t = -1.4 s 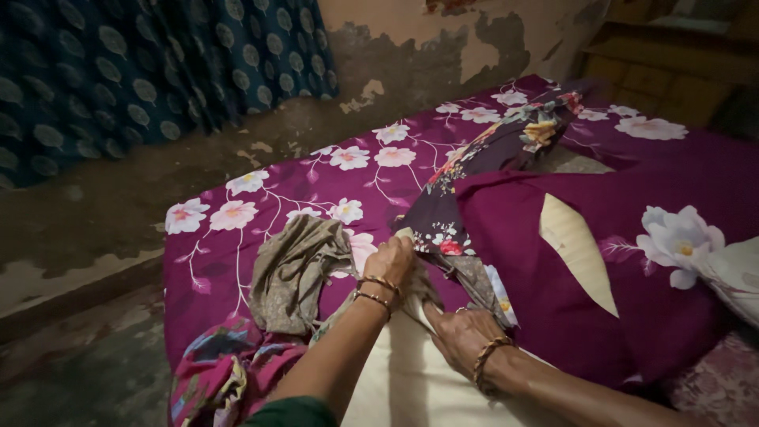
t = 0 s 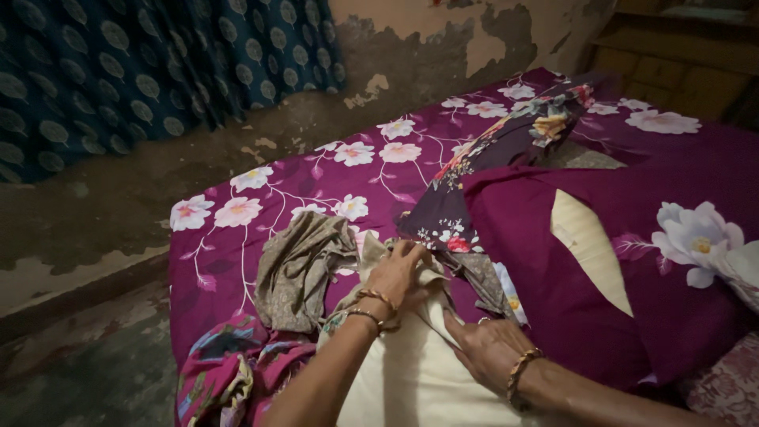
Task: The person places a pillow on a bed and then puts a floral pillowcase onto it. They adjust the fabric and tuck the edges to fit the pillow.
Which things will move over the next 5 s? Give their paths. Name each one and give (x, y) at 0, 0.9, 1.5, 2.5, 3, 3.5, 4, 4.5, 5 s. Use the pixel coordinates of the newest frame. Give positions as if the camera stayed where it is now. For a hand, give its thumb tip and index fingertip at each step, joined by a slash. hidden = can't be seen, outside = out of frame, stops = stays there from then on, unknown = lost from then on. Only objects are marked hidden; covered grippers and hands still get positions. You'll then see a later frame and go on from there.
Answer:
cream bare pillow: (421, 377) (458, 361) (460, 367) (463, 362) (493, 329) (633, 256) outside outside outside
beige pillowcase with green print: (385, 285) (350, 313) (310, 296) (282, 305) stops
left hand: (432, 287)/(425, 257) (363, 307)/(343, 282) (257, 258)/(248, 245) (390, 392)/(362, 382) (404, 297)/(358, 301) (530, 270)/(484, 245) (664, 334)/(591, 271) outside outside
right hand: (460, 349)/(443, 310) (479, 293)/(479, 282) (506, 302)/(503, 295) (471, 321)/(490, 305) (520, 258)/(534, 254) (726, 153)/(701, 159) outside outside outside

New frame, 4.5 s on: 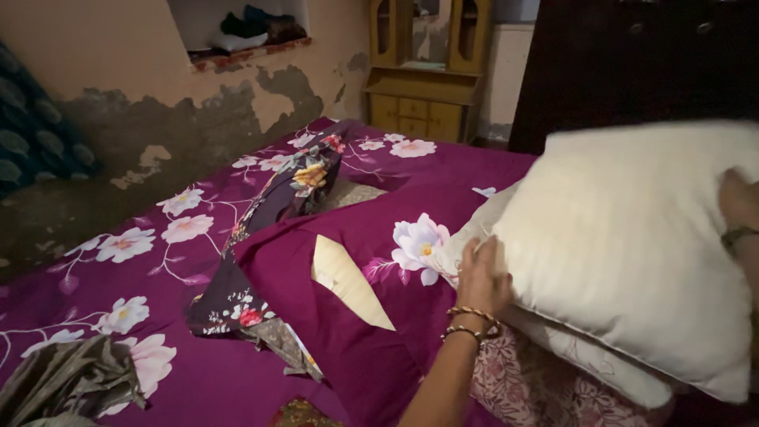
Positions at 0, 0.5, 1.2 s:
cream bare pillow: (634, 249) (612, 275) (529, 259)
left hand: (508, 276)/(491, 233) (473, 313)/(476, 284) (319, 363)/(319, 334)
right hand: (688, 185)/(709, 181) (530, 238)/(529, 221) (379, 335)/(377, 296)

